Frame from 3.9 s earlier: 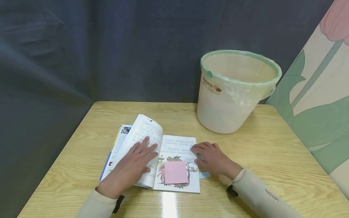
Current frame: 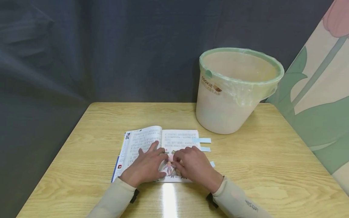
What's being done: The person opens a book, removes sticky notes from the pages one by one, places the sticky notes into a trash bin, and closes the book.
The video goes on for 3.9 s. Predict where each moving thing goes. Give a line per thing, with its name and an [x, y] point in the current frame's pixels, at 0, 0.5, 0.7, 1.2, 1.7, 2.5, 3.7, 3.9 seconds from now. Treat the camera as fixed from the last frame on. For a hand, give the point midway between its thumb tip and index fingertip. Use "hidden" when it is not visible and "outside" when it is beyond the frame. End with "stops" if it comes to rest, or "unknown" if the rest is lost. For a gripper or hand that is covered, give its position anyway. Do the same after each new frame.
pink square sticky note: [173, 159] [176, 158] [179, 156] [184, 153] [188, 149] [193, 145] [220, 101] hidden
right hand: [178, 163] [182, 157] [184, 155] [190, 150] [196, 146] [203, 141] [238, 99] unknown

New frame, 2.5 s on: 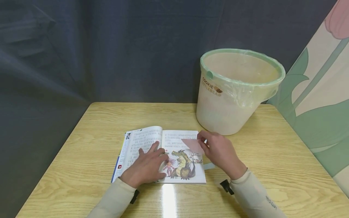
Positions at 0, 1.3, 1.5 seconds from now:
pink square sticky note: [193, 146] [221, 102] hidden
right hand: [203, 142] [239, 101] unknown

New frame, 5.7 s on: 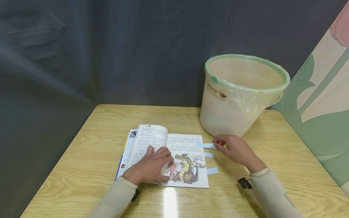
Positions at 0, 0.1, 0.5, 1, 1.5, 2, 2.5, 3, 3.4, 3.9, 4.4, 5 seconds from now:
light blue sticky tab: [206, 145] [206, 145] [205, 145] [205, 145] [204, 145] [200, 147] [200, 146] [198, 149] [198, 148] [202, 143] [202, 141] [205, 137]
right hand: [217, 145] [218, 145] [217, 145] [215, 145] [212, 143] [206, 152] [206, 155] [207, 152] [209, 145] [209, 144] [210, 142] [213, 138]

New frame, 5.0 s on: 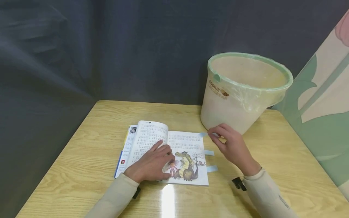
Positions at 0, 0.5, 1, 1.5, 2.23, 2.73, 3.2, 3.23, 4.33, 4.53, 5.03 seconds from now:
light blue sticky tab: [206, 134] [211, 126] [216, 119] [227, 114] [242, 104] [266, 97] [265, 81] [266, 80] hidden hidden hidden
right hand: [214, 136] [221, 131] [227, 121] [239, 117] [256, 108] [274, 96] [283, 85] [283, 85] [269, 88] [262, 99] [216, 141]

